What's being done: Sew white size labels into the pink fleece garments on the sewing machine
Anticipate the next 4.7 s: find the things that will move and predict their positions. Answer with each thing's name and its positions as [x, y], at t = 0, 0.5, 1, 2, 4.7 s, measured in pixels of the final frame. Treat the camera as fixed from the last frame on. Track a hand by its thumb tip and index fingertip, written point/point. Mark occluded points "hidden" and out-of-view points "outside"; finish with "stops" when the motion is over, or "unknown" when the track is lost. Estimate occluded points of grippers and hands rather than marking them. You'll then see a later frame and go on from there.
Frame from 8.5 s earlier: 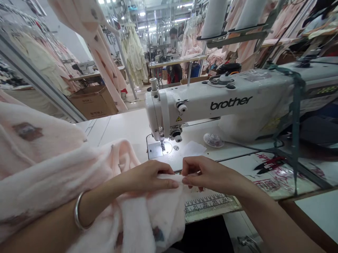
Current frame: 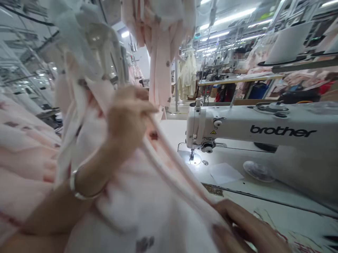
left hand: [151, 119]/[158, 120] [170, 157]/[173, 158] [183, 181]/[177, 181] [190, 188]/[189, 183] [189, 156]/[188, 156]

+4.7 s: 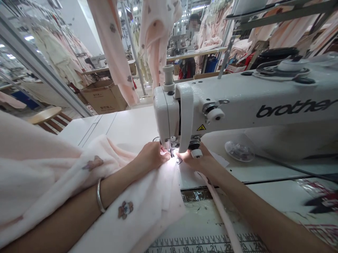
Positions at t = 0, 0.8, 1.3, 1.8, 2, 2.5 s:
left hand: [167, 155]/[166, 156] [165, 152]/[165, 152] [166, 151]/[164, 151] [166, 151]/[165, 150] [166, 151]/[165, 151] [163, 146]/[163, 146]

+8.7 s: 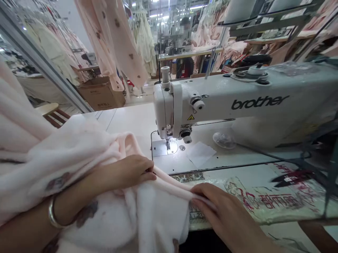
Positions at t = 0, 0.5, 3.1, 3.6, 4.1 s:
left hand: [156, 175]/[147, 179] [180, 192]/[178, 183] [164, 145]/[158, 148] [164, 144]/[159, 147] [164, 144]/[162, 147]
right hand: [196, 195]/[194, 199] [194, 189]/[199, 192] unknown

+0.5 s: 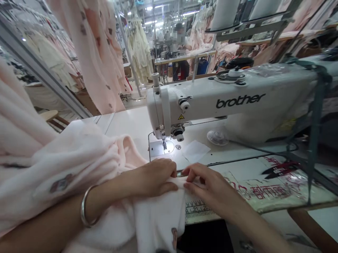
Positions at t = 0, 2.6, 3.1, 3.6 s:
left hand: [176, 187]/[175, 179] [160, 145]/[155, 148] [161, 144]/[156, 146] [161, 144]/[159, 146]

